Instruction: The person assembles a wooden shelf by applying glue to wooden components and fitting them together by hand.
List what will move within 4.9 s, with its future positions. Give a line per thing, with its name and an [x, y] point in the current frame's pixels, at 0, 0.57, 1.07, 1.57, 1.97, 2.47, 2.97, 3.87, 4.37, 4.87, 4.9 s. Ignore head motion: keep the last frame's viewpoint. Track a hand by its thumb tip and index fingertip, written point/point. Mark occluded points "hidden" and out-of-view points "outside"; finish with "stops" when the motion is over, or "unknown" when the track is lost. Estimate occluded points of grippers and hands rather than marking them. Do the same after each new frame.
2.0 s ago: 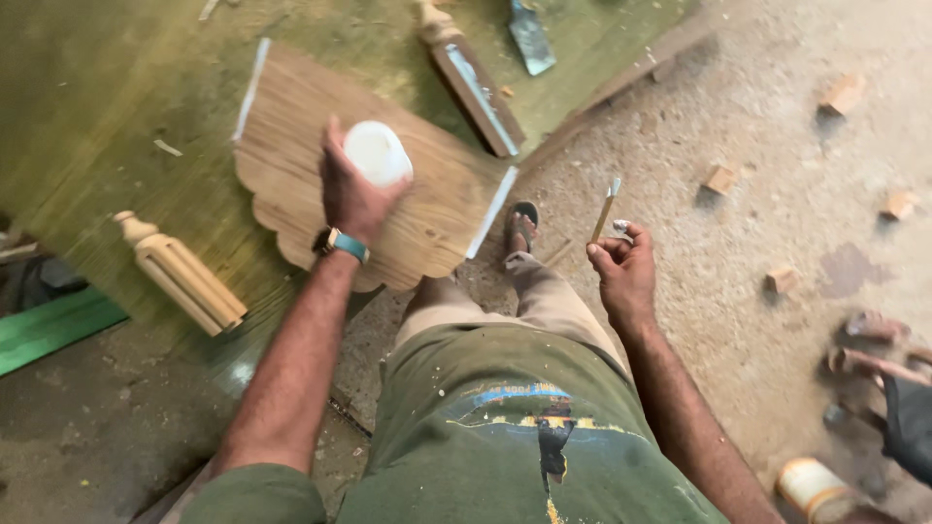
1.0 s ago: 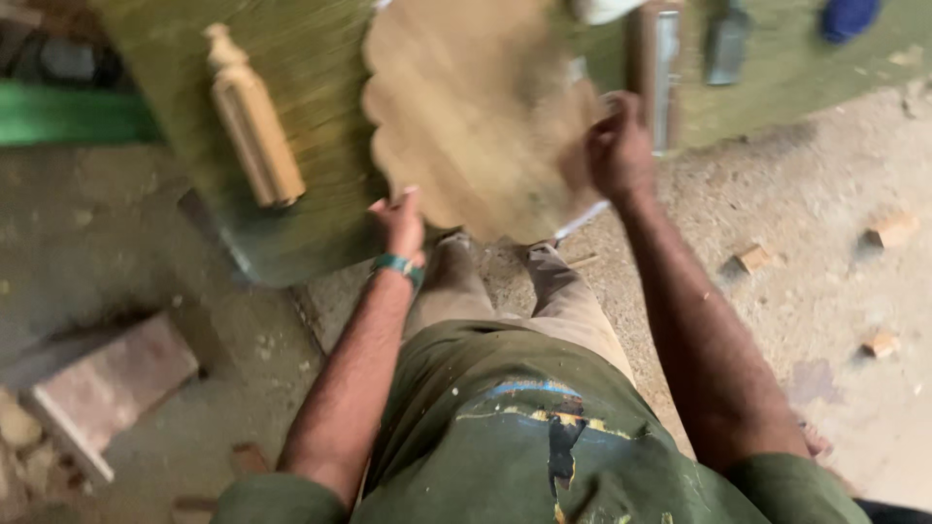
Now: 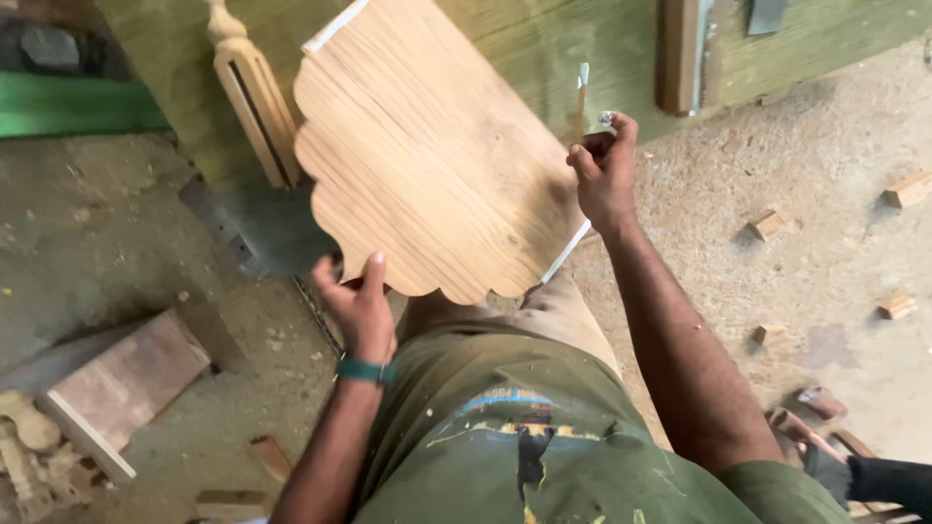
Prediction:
scalloped wooden panel: [434, 160] [550, 80] [485, 106] [472, 106] [460, 108] stops
white glue jar: outside outside outside outside outside outside outside [702, 134] [648, 276] [595, 315] [591, 308]
thin glue applicator stick: [581, 105] [809, 232] [659, 334] [632, 282] [583, 205] [527, 118] [618, 168] [744, 204] [667, 343] [611, 343] [616, 340]
left hand: [379, 251]/[345, 245] [619, 15]/outside outside [615, 62]/[613, 54] [583, 229]/[578, 238] [535, 133]/[523, 137] [613, 193]/[615, 193] [654, 173]/[719, 90] [608, 285]/[670, 251] [567, 330]/[606, 283] [565, 324]/[600, 274]
right hand: [579, 145]/[608, 114] [767, 260]/[811, 255] [628, 348]/[655, 354] [603, 309]/[632, 309] [580, 255]/[597, 240] [569, 247]/[578, 206] [609, 201]/[615, 197] [739, 256]/[748, 249] [682, 374]/[692, 361] [601, 371]/[595, 362] [598, 370]/[592, 357]

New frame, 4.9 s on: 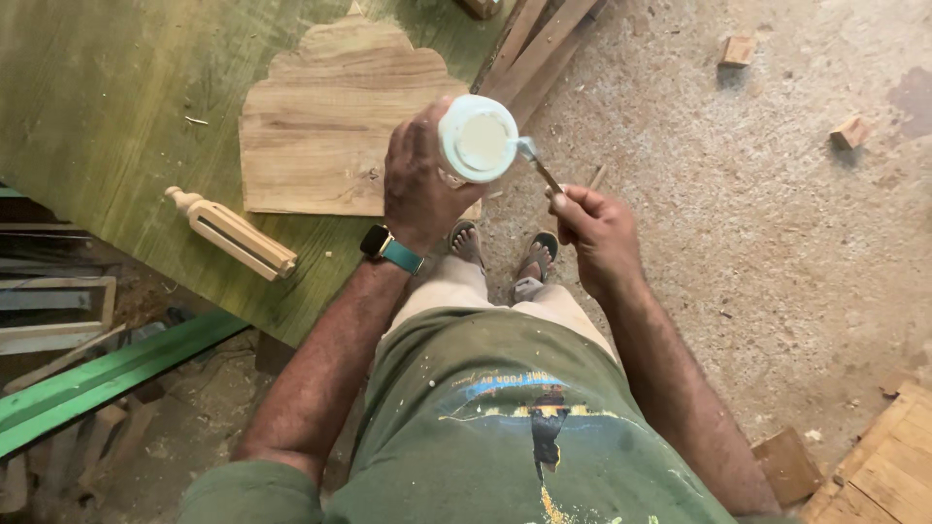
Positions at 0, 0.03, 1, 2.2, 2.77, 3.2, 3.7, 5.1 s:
white glue jar: [473, 138] [467, 137] [358, 134] stops
thin glue applicator stick: [543, 170] [548, 166] [489, 181] [442, 212] [414, 202] [419, 207] stops
left hand: [488, 182]/[446, 101] [483, 178]/[438, 100] [394, 160]/[329, 132] [446, 224]/[448, 226] [412, 214]/[408, 213] stops
right hand: [557, 199]/[549, 198] [556, 202]/[547, 198] [499, 206]/[500, 207] [464, 237]/[457, 229] [512, 187]/[483, 164] [493, 234]/[482, 217] [511, 141]/[487, 115] [506, 219]/[481, 194]

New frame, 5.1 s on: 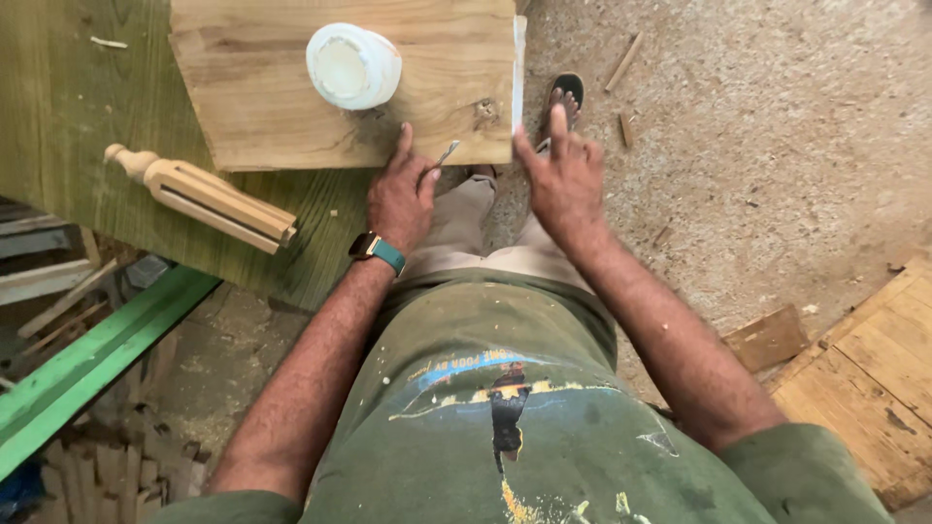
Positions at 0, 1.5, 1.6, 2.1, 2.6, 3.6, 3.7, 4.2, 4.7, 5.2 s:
thin glue applicator stick: [441, 159] [442, 164] [444, 165] [443, 163] [442, 166] [444, 163] [443, 161] [446, 151] [492, 77] [548, 72]
left hand: [433, 176]/[428, 173] [435, 179]/[430, 177] [435, 179]/[429, 177] [434, 180]/[428, 177] [433, 180]/[429, 176] [435, 178]/[431, 174] [438, 175]/[433, 171] [441, 171]/[437, 167] [507, 105]/[507, 112] [547, 110]/[538, 105]
right hand: [551, 165]/[518, 133] [582, 37]/outside [575, 51]/[535, 0] [559, 37]/outside [530, 96]/[526, 45] [544, 55]/[520, 24] [542, 43]/[521, 14] [572, 38]/[537, 12] [559, 134]/[530, 83] [560, 110]/[544, 51]

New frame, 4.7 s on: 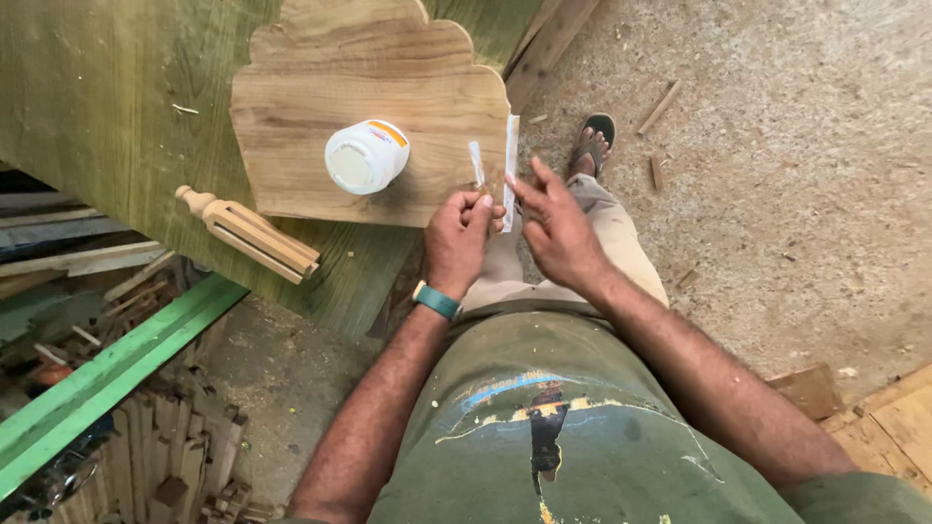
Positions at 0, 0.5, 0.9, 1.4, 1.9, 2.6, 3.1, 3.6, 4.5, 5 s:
white glue jar: [367, 157] [367, 157] [367, 157] [367, 157] [367, 157] [367, 157] [367, 157] [367, 157] [367, 157] [319, 62]
thin glue applicator stick: [478, 172] [522, 176] [473, 182] [472, 182] [470, 185] [472, 183] [466, 179] [472, 163] [537, 136] [636, 150]
left hand: [487, 198]/[489, 200] [520, 208]/[511, 203] [471, 198]/[464, 194] [467, 205]/[458, 204] [469, 204]/[461, 203] [470, 203]/[460, 203] [468, 199]/[458, 199] [485, 189]/[478, 188] [423, 204]/[331, 193] [367, 105]/[275, 69]
right hand: [534, 224]/[511, 178] [529, 210]/[524, 154] [547, 144]/[525, 104] [525, 141]/[510, 119] [539, 130]/[518, 122] [536, 136]/[509, 105] [548, 133]/[525, 98] [521, 198]/[518, 175] [546, 182]/[549, 139] [630, 199]/[647, 160]

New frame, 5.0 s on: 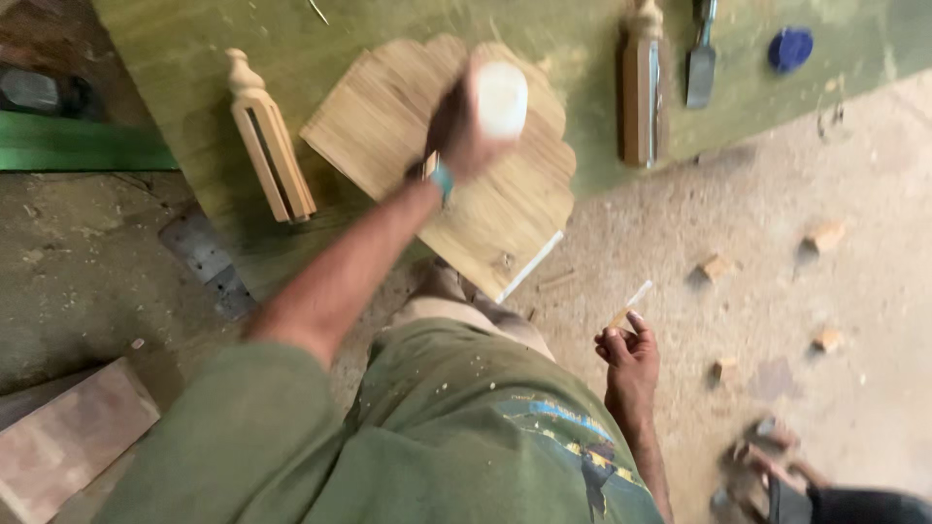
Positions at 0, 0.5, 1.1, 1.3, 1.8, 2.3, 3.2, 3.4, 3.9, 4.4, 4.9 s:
scalloped wooden panel: [449, 157] [449, 157] [460, 154] [458, 171] [423, 230] [523, 255] [458, 166] stops
white glue jar: [498, 100] [510, 60] [526, 8] [526, 8] [526, 8] [526, 8] [526, 8] outside [617, 93] [698, 236] [674, 264]
thin glue applicator stick: [629, 306] [630, 341] [635, 253] [660, 251] [656, 267] [642, 236] [543, 270] [568, 292] [686, 217] [697, 283] [661, 303]
left hand: [503, 152]/[477, 79] [495, 45]/outside [444, 223]/[447, 223] [447, 240]/[444, 255] [411, 280]/[367, 260] [533, 274]/[519, 213] [531, 61]/[512, 30] [531, 18]/outside [583, 133]/[608, 43] [660, 237]/[708, 218] [648, 284]/[679, 226]
right hand: [613, 333]/[627, 315] [610, 363]/[626, 349] [631, 285]/[642, 258] [658, 284]/[667, 256] [654, 295]/[660, 267] [636, 248]/[632, 241] [524, 264]/[527, 255] [548, 301]/[561, 295] [713, 266]/[713, 261] [703, 299]/[696, 283] [673, 343]/[669, 321]

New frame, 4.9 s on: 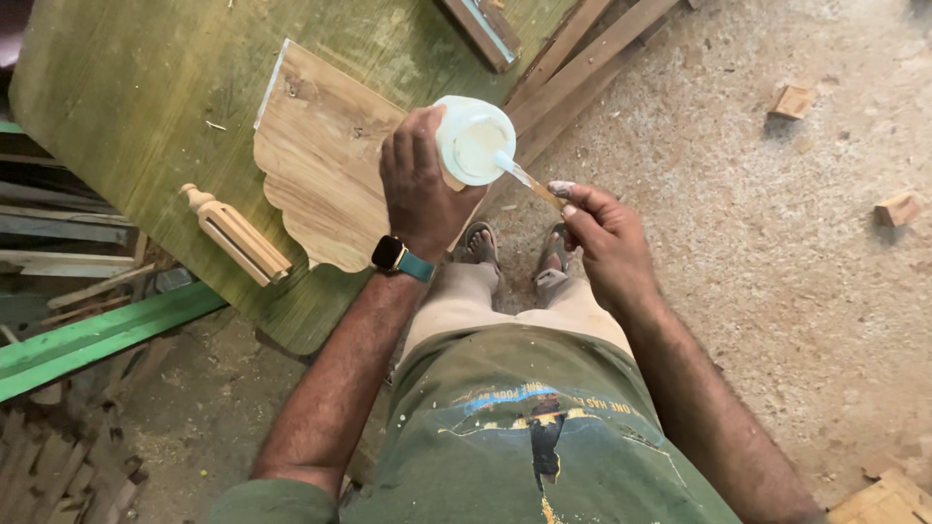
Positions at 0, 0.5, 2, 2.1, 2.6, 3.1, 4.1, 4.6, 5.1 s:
white glue jar: [472, 140] [375, 153] [350, 158] stops
thin glue applicator stick: [530, 182] [510, 222] [438, 246] [424, 233] [412, 214] stops
left hand: [491, 171]/[438, 103] [404, 179]/[351, 137] [435, 273]/[438, 273] [419, 259]/[420, 259] [404, 239]/[404, 235] stops
right hand: [568, 213]/[554, 194] [530, 245]/[525, 234] [440, 287]/[442, 277] [457, 281]/[463, 266] [484, 245]/[478, 207] [492, 242]/[481, 205] [495, 220]/[489, 187] [504, 196]/[497, 168] [481, 251]/[476, 225]

